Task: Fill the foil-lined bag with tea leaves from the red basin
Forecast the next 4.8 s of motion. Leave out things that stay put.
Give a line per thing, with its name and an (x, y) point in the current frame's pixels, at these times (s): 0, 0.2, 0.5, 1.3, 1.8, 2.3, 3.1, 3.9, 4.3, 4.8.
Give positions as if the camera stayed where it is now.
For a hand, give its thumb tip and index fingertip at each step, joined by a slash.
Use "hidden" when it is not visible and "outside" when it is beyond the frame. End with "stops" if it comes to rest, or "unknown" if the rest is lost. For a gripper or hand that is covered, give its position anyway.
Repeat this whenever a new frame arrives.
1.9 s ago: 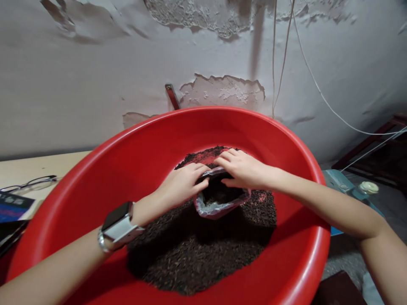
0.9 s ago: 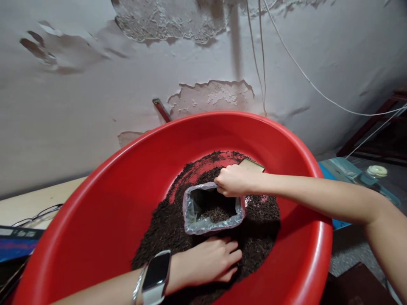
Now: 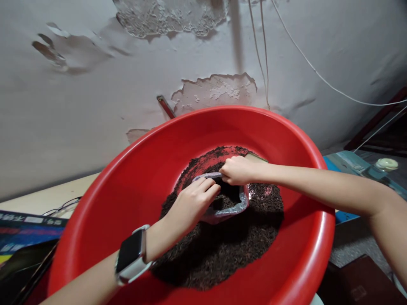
foil-lined bag: (222, 198) (221, 194) (221, 194) (220, 194) (221, 189) (220, 191) (218, 204) (219, 197) stops
left hand: (215, 193)/(221, 190) (212, 195)/(225, 189) (247, 256)/(263, 240) (236, 258)/(243, 246) (227, 198)/(232, 194) (235, 247)/(251, 235) (216, 285)/(238, 247) (237, 239)/(238, 245) (232, 213)/(241, 203) (219, 277)/(252, 246)

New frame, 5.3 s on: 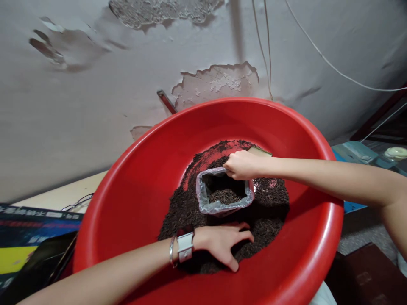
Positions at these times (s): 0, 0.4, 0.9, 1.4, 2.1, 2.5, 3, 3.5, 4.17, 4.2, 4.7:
left hand: (235, 276)/(256, 242) (244, 261)/(252, 219) (244, 261)/(253, 235) (254, 264)/(255, 245) (239, 198)/(236, 193) (237, 263)/(252, 234) (235, 232)/(246, 204) (241, 247)/(247, 218) (249, 253)/(251, 230) (249, 255)/(252, 233) (254, 261)/(261, 247)

